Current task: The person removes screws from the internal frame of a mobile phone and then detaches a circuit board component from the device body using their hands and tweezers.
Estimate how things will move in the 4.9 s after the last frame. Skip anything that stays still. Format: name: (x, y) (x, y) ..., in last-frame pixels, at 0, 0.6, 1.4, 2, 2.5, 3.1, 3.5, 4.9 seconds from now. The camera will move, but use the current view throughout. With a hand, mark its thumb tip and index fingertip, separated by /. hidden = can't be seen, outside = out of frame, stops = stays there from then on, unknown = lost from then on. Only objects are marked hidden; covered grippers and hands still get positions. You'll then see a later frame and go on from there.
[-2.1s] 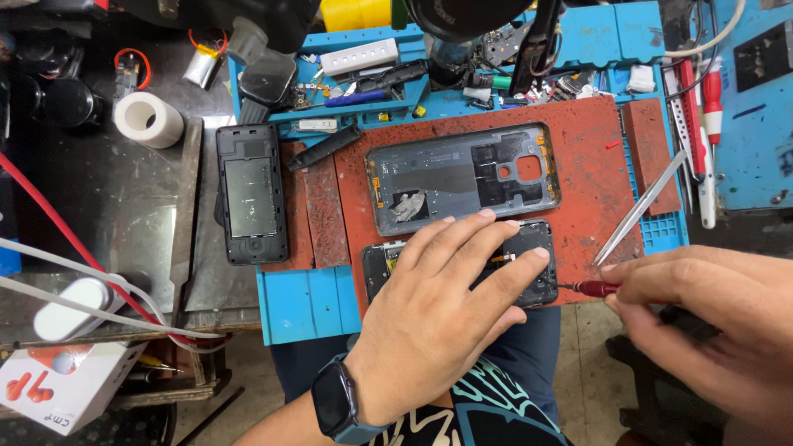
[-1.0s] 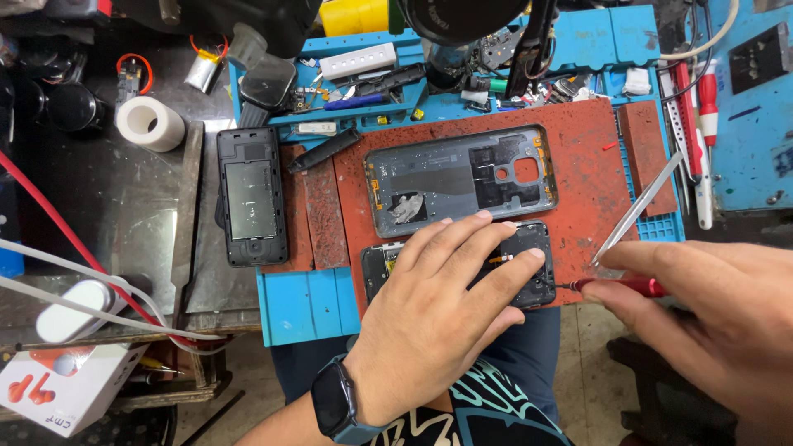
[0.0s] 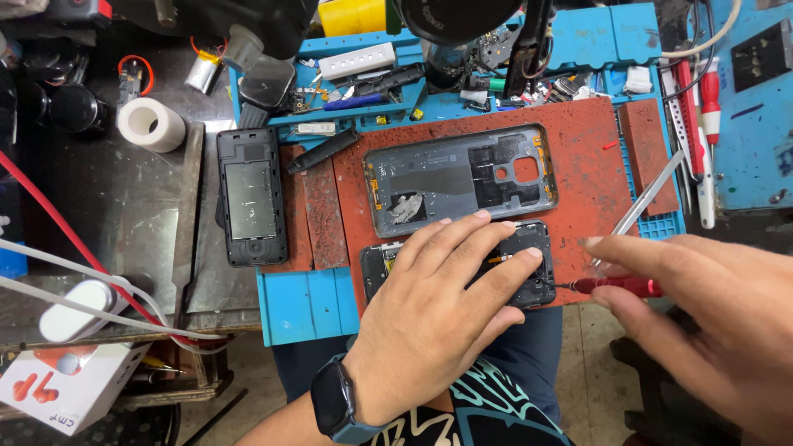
red precision screwdriver: (626, 286) (579, 293) (566, 288) (585, 293) (593, 292) (626, 291) (578, 293) (597, 298)
right hand: (604, 300)/(599, 238) (611, 317)/(587, 260) (619, 318)/(578, 273) (622, 306)/(588, 264) (616, 311)/(589, 259) (607, 311)/(613, 239) (624, 320)/(598, 292) (663, 291)/(642, 267)

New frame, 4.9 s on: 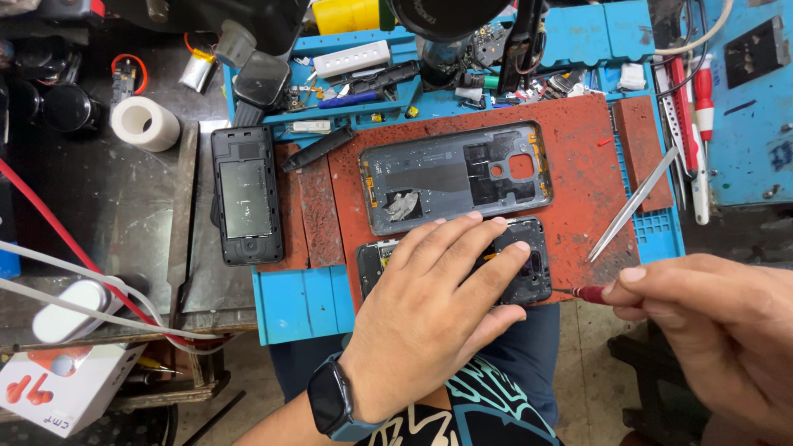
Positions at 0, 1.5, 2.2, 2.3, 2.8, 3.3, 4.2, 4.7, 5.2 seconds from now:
red precision screwdriver: (591, 294) (609, 293) (585, 289) (617, 288) (588, 293) (598, 291) (577, 289) (595, 288) (676, 276)
right hand: (657, 286)/(636, 262) (586, 295)/(600, 243) (609, 310)/(612, 266) (602, 302)/(610, 248) (606, 310)/(604, 245) (612, 300)/(604, 240) (623, 311)/(598, 285) (629, 297)/(633, 263) (653, 289)/(679, 228)

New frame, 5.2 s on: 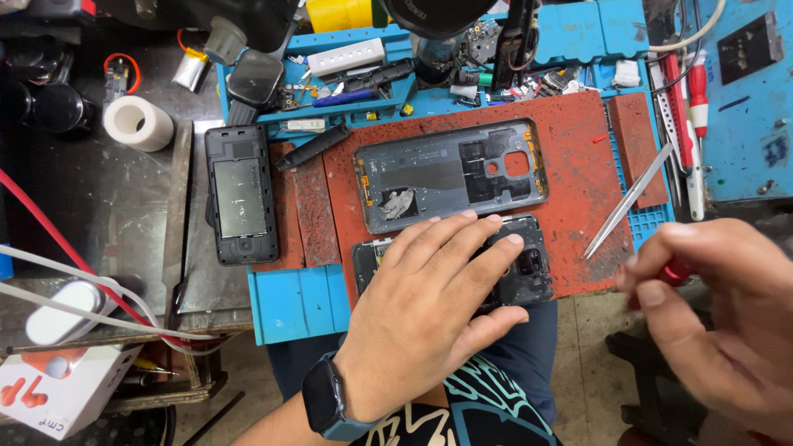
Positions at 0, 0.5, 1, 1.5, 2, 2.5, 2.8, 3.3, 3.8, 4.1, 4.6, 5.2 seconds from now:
red precision screwdriver: (672, 273) (628, 280) (624, 284) (639, 276) (628, 259) (620, 256) (621, 255) (649, 241) (678, 252) (620, 316) (558, 325) (567, 322)
black inner frame cover with camera window: (522, 260) (523, 261) (524, 261) (527, 260) (520, 237) (439, 167) (426, 163) (430, 194) stops
black pry tool: (312, 146) (312, 146) (312, 146) (312, 146) (312, 146) (312, 146) (305, 125) (305, 135) stops
left hand: (519, 322)/(512, 240) (521, 323)/(511, 235) (521, 322)/(512, 235) (523, 320)/(502, 226) (516, 301)/(473, 193) (449, 213)/(401, 123) (430, 204)/(400, 135) (432, 253)/(412, 186) (426, 270)/(412, 217) (400, 304)/(389, 270) (389, 295)/(383, 277) (389, 292)/(383, 273)
right hand: (649, 285)/(674, 225) (587, 284)/(587, 236) (584, 284)/(584, 237) (593, 279)/(595, 230) (584, 257)/(591, 216) (578, 254)/(583, 215) (580, 253)/(585, 212) (608, 242)/(617, 194) (648, 261)/(618, 218) (598, 327)/(533, 284) (542, 333)/(510, 277) (556, 319)/(506, 270)

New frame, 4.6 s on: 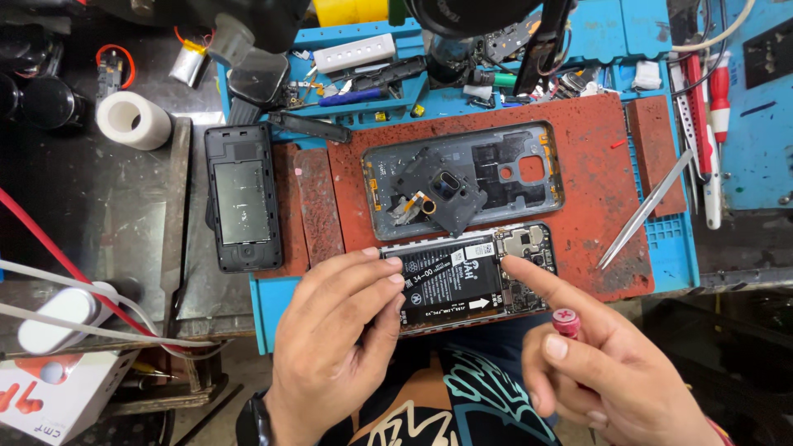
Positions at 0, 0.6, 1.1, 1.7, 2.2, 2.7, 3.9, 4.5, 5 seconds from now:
red precision screwdriver: (567, 327) (578, 325) (569, 320) (561, 325) (568, 318) (571, 318) (576, 324) (574, 323) (576, 378)
left hand: (398, 297)/(394, 280) (398, 294)/(394, 277) (399, 294)/(396, 276) (399, 296)/(397, 277) (400, 295)/(396, 277) (400, 295)/(396, 277) (399, 296)/(397, 276) (400, 295)/(396, 277) (420, 303)/(406, 280)
right hand: (553, 336)/(517, 276) (569, 322)/(515, 270) (565, 322)/(513, 267) (549, 342)/(513, 262) (560, 319)/(511, 255) (572, 313)/(514, 255) (582, 317)/(517, 260) (578, 326)/(519, 260) (563, 398)/(526, 316)

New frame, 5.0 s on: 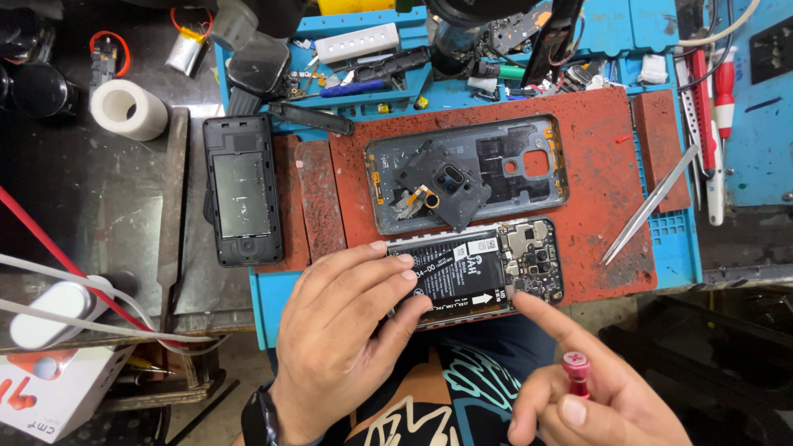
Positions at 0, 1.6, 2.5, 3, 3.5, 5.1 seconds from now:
right hand: (564, 396)/(527, 312) (562, 402)/(523, 312) (559, 398)/(525, 309) (565, 395)/(527, 310) (563, 396)/(526, 310) (603, 373)/(529, 311)

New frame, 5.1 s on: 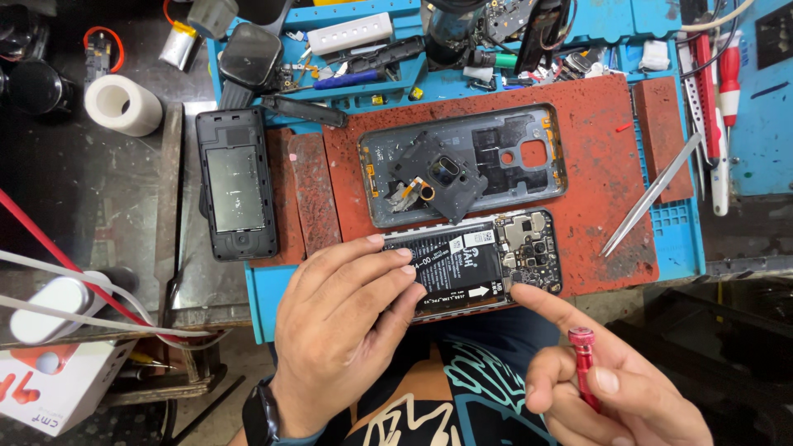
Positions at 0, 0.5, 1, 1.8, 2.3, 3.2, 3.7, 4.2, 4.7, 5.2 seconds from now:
red precision screwdriver: (585, 365) (578, 359) (596, 346) (573, 294) (574, 282) (564, 253) (573, 246) (595, 251) (549, 312) (601, 291)
phone circuit board: (528, 253) (528, 253) (528, 253) (528, 253) (528, 253) (521, 244) (522, 246) (538, 242) (503, 271) (497, 262)
opened smartphone body with battery: (460, 266) (460, 266) (459, 265) (454, 267) (454, 265) (453, 267) (454, 270) (454, 267) (462, 248) (462, 248)
left hand: (415, 289)/(407, 272) (415, 287)/(407, 272) (413, 284)/(405, 268) (407, 283)/(401, 268) (407, 281)/(401, 267) (405, 282)/(400, 269) (417, 298)/(407, 267) (446, 338)/(422, 263) (492, 309)/(476, 272) (476, 292)/(461, 270)
right hand: (601, 364)/(527, 304) (593, 357)/(516, 304) (569, 363)/(556, 293) (536, 283)/(536, 251) (535, 278)/(536, 239) (526, 264)/(535, 247) (536, 266)/(544, 251) (544, 256)/(554, 246) (516, 291)/(527, 277) (547, 275)/(572, 261)

